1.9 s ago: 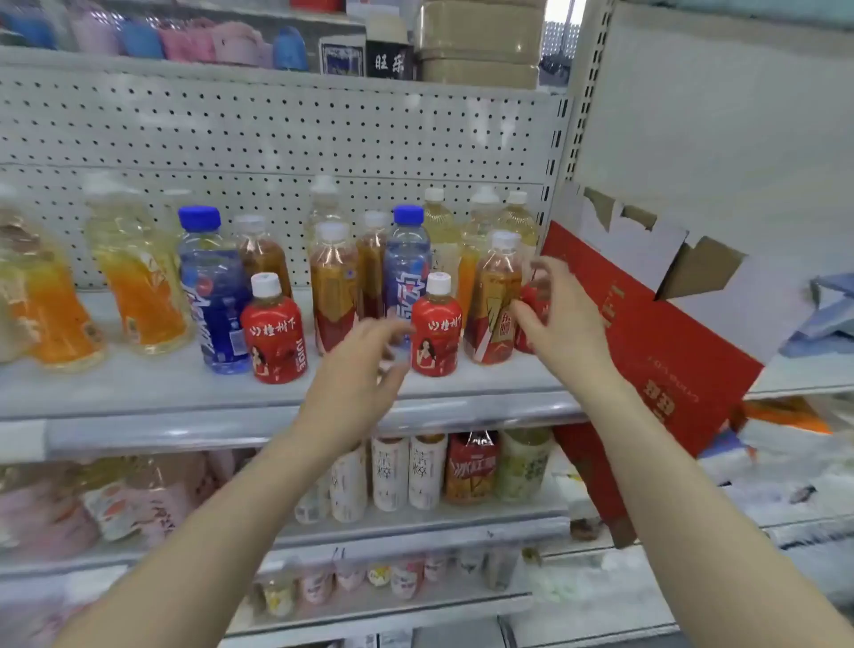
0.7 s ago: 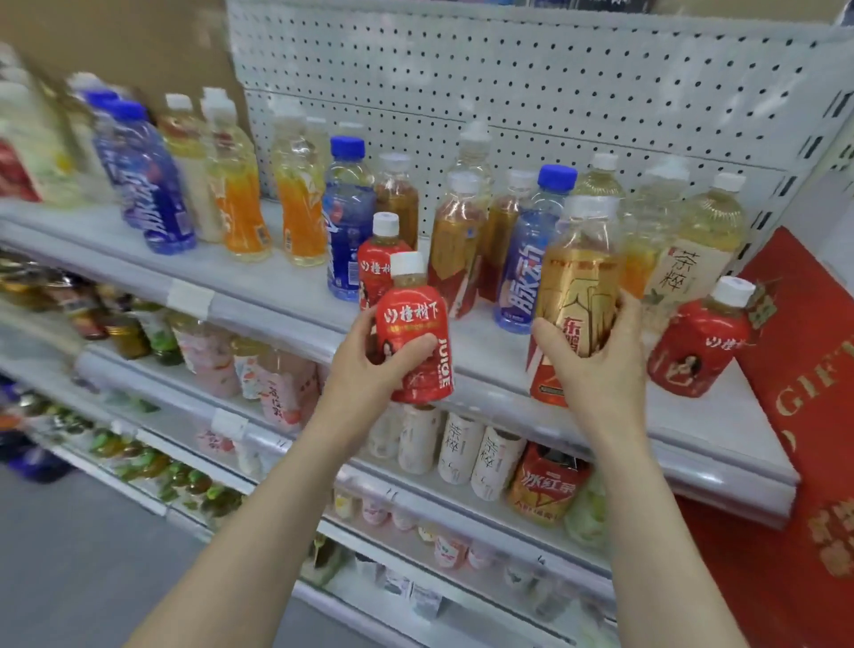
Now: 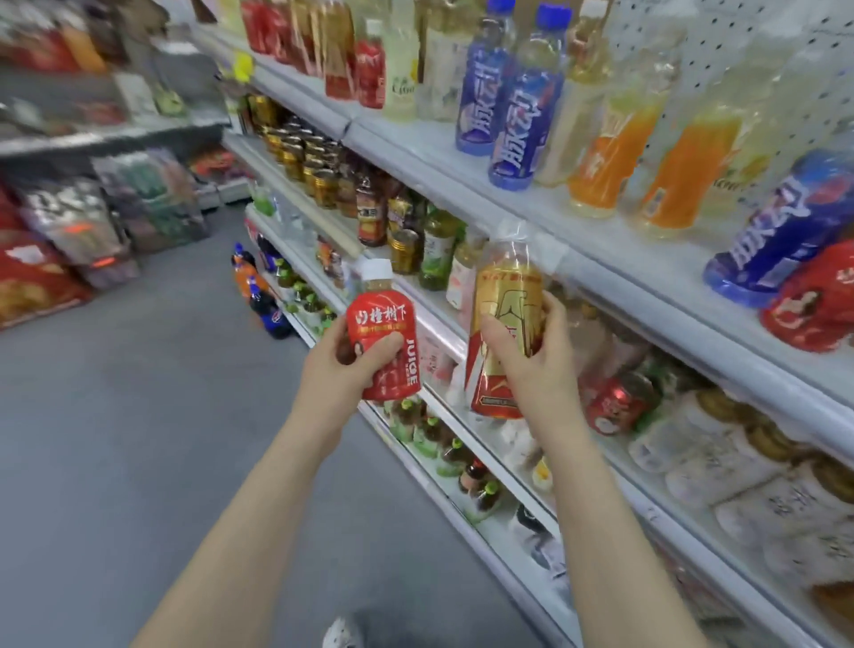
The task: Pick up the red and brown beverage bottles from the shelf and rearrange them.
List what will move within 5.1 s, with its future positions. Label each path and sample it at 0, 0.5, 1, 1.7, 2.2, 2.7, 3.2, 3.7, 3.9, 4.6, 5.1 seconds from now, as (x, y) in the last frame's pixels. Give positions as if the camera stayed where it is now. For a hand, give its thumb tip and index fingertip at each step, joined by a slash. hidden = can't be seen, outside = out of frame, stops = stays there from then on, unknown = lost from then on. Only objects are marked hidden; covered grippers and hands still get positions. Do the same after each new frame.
small red juice bottle: (382, 337) (238, 193) (194, 99) (174, 29) (191, 25) (209, 30) (233, 31) (233, 29) (234, 29) (248, 27) (287, 33)
gold and red energy drink bottle: (506, 325) (349, 194) (274, 94) (230, 45) (244, 33) (244, 46) (288, 9) (353, 35) stops
small red juice bottle: (370, 67) (370, 67) (370, 67) (370, 67) (370, 67) (370, 67) (370, 67) (370, 67) (366, 61) (349, 36) (457, 89)
left hand: (399, 340)/(380, 311) (249, 197)/(245, 185) (209, 96)/(198, 98) (178, 25)/(191, 32) (193, 23)/(209, 26) (205, 30)/(234, 35) (231, 35)/(256, 28) (236, 33)/(255, 28) (236, 36)/(255, 26) (247, 30)/(278, 26) (293, 45)/(306, 24)
right hand: (486, 320)/(523, 289) (322, 182)/(357, 161) (249, 80)/(274, 69) (207, 26)/(241, 24) (223, 16)/(258, 16) (232, 33)/(256, 26) (282, 6)/outside (339, 31)/(367, 17) (345, 21)/outside (340, 14)/(363, 1) (448, 81)/(475, 69)

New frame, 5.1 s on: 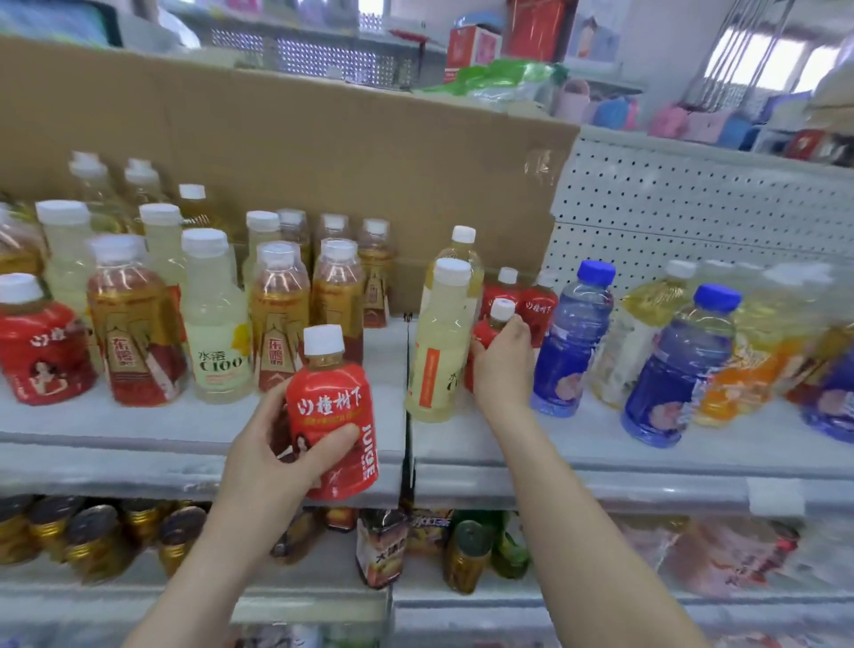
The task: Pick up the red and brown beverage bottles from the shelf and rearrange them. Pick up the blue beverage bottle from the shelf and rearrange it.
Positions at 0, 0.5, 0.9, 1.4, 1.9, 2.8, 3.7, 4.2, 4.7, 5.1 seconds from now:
small red juice bottle: (331, 420) (404, 416) (527, 404) (548, 361) (555, 354) (555, 354) hidden hidden hidden hidden
blue sports drink bottle: (572, 341) (572, 341) (594, 351) (613, 359) (629, 357) (386, 477) outside outside outside outside
blue sports drink bottle: (681, 367) (681, 367) (681, 367) (681, 367) (677, 365) (510, 435) outside outside outside outside
left hand: (354, 434)/(321, 374) (423, 434)/(389, 374) (549, 422)/(512, 362) (563, 383)/(518, 333) (648, 398)/(612, 331) (401, 487)/(384, 431) outside outside outside outside
right hand: (478, 340)/(507, 320) (565, 347)/(624, 323) (567, 360)/(616, 328) (583, 375)/(633, 337) (664, 374)/(712, 349) (494, 431)/(513, 397) outside outside outside outside

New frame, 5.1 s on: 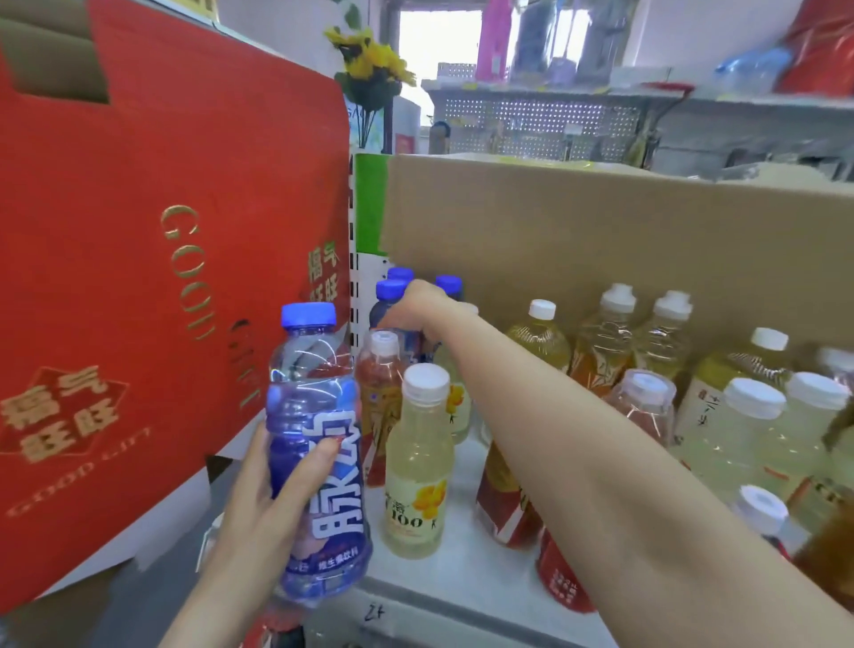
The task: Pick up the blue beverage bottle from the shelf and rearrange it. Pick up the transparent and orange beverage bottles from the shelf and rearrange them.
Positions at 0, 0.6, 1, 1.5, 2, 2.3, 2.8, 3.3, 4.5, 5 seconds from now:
blue sports drink bottle: (318, 454) hidden (515, 245) (454, 362) (368, 488) (344, 525) (344, 525) (344, 525) hidden hidden
blue sports drink bottle: (390, 314) (412, 337) (412, 337) (412, 337) (412, 337) (412, 337) (412, 337) (412, 337) hidden hidden
gold and red energy drink bottle: (379, 408) (379, 408) (379, 408) (322, 451) (303, 462) (304, 458) (305, 451) (359, 554) outside outside
pale C100 lemon drink bottle: (418, 464) (418, 464) (418, 464) (418, 464) (418, 464) (418, 464) (423, 457) (532, 589) hidden outside
left hand: (341, 460)/(319, 401) (380, 382)/(355, 328) (372, 320)/(349, 293) (361, 428)/(329, 367) (340, 436)/(296, 372) (339, 452)/(295, 397) (342, 472)/(297, 423) (404, 569)/(373, 512) unknown
right hand: (379, 318)/(399, 319) (324, 225)/(329, 262) (544, 80)/(546, 117) (435, 192)/(455, 202) (352, 349)/(391, 340) (397, 308)/(392, 336) (374, 504)/(429, 437) (476, 636)/(517, 570) unknown

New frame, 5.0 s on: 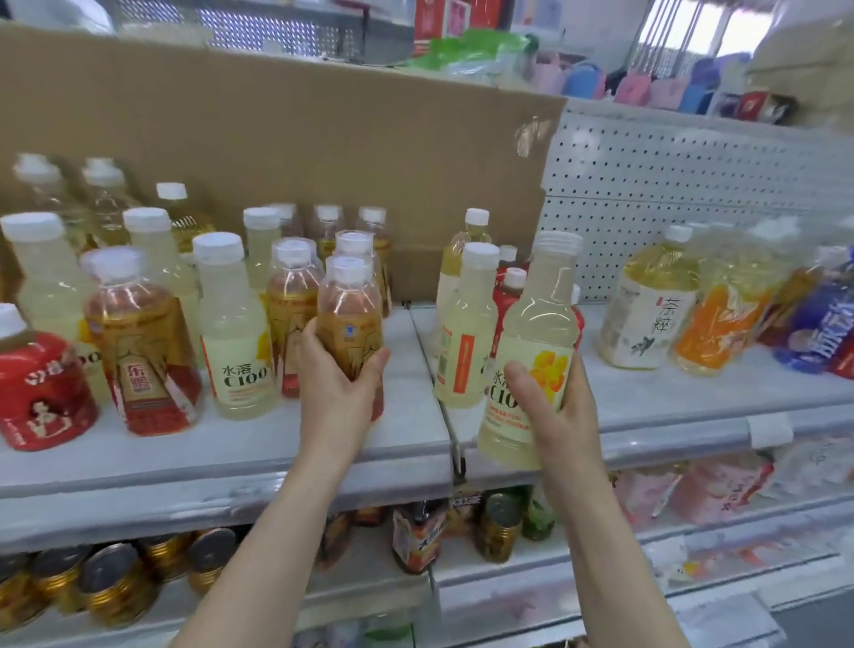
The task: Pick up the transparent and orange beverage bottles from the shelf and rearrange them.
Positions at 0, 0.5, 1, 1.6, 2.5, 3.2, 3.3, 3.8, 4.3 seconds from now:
gold and red energy drink bottle: (350, 339) (370, 316) stops
pale C100 lemon drink bottle: (532, 354) (592, 346) (608, 345) (761, 400) outside outside outside (805, 322) (745, 310)
pale C100 lemon drink bottle: (467, 327) (467, 327) (466, 324) (627, 393) outside outside outside outside outside
left hand: (384, 349)/(327, 313) (396, 334)/(328, 306) (501, 355)/(451, 325) (632, 424)/(614, 388) outside outside/(840, 343) outside/(836, 353) outside/(850, 388) outside/(788, 371)
right hand: (505, 367)/(522, 335) (584, 362)/(574, 337) (615, 344)/(581, 335) (771, 387)/(740, 384) outside outside outside (794, 329)/(784, 292) (733, 315)/(736, 280)

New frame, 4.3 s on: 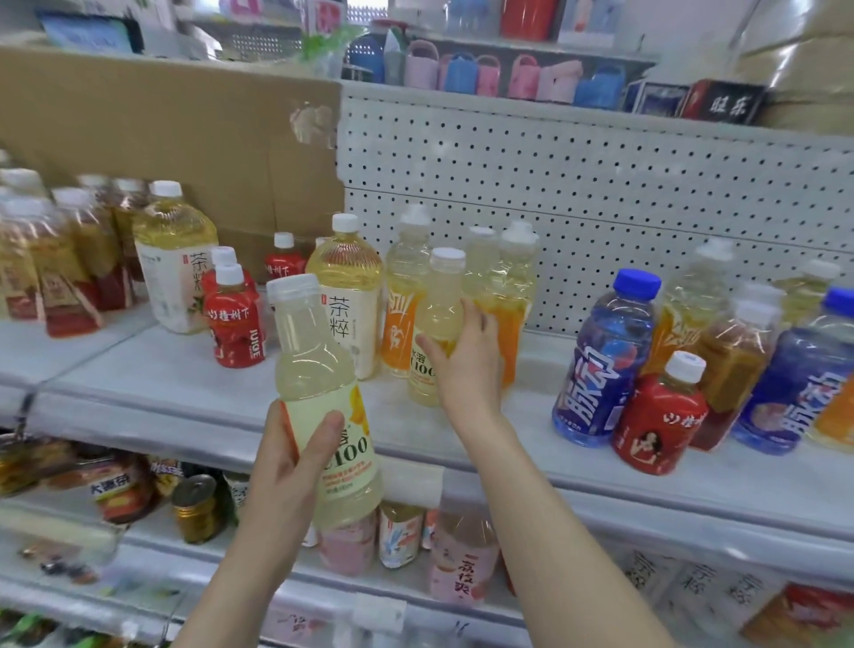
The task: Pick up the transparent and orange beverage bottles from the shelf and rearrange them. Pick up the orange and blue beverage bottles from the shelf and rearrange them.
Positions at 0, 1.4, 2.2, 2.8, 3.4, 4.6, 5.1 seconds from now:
pale C100 lemon drink bottle: (324, 405) (535, 341) (666, 429) (666, 429) hidden hidden hidden
orange sports drink bottle: (507, 307) (636, 382) (480, 386) (341, 474) outside outside outside
blue sports drink bottle: (604, 361) (604, 361) (603, 362) (558, 356) (92, 471) outside outside
left hand: (338, 426)/(333, 391) (536, 366)/(505, 327) (532, 477)/(489, 416) (372, 516)/(341, 461) outside outside outside
right hand: (419, 332)/(464, 295) (607, 376)/(669, 333) (585, 334)/(646, 295) (532, 338)/(566, 297) (37, 437)/(101, 386) outside outside

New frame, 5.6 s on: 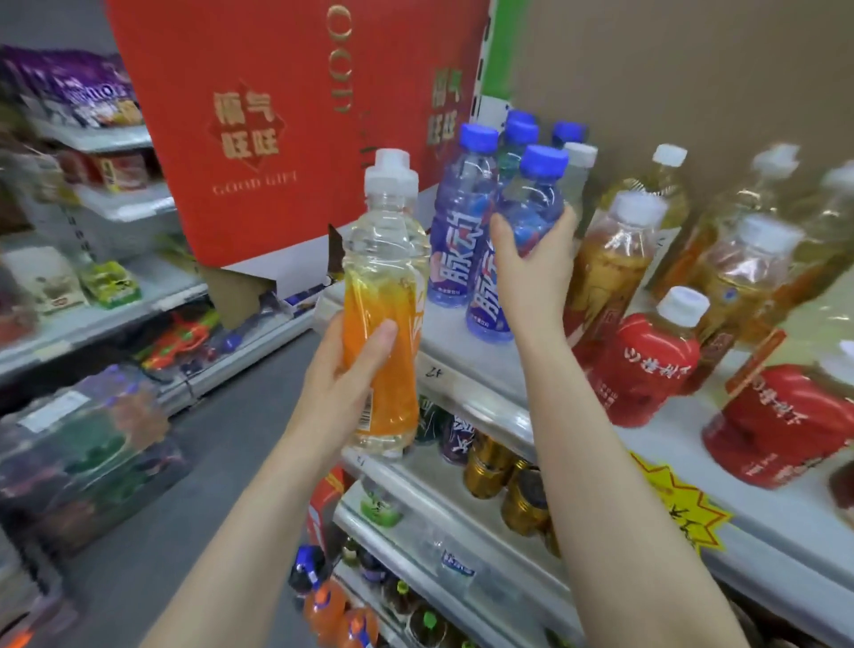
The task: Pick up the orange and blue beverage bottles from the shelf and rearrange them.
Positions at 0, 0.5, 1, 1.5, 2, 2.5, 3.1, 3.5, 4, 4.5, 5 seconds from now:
orange sports drink bottle: (386, 307) (393, 298) (545, 359) outside (773, 222) (791, 233) (791, 233) (791, 233) (791, 233) hidden hidden
gold and red energy drink bottle: (610, 278) (610, 278) (610, 278) (610, 278) (605, 284) (588, 295) (561, 296) (609, 347) outside outside outside
small red juice bottle: (646, 362) (646, 362) (646, 362) (646, 362) (646, 362) (646, 362) (646, 357) (846, 468) outside hidden outside
left hand: (396, 316)/(393, 301) (396, 313)/(402, 292) (505, 349)/(538, 354) (647, 245)/(625, 183) (642, 261)/(631, 192) (622, 301)/(602, 222) (579, 339)/(544, 279) (640, 383)/(618, 346) outside unknown
right hand: (493, 209)/(541, 201) (507, 216)/(570, 189) (589, 228)/(608, 228) outside (759, 194)/(805, 179) (735, 229)/(767, 212) (599, 347)/(689, 339) (785, 422)/outside outside unknown

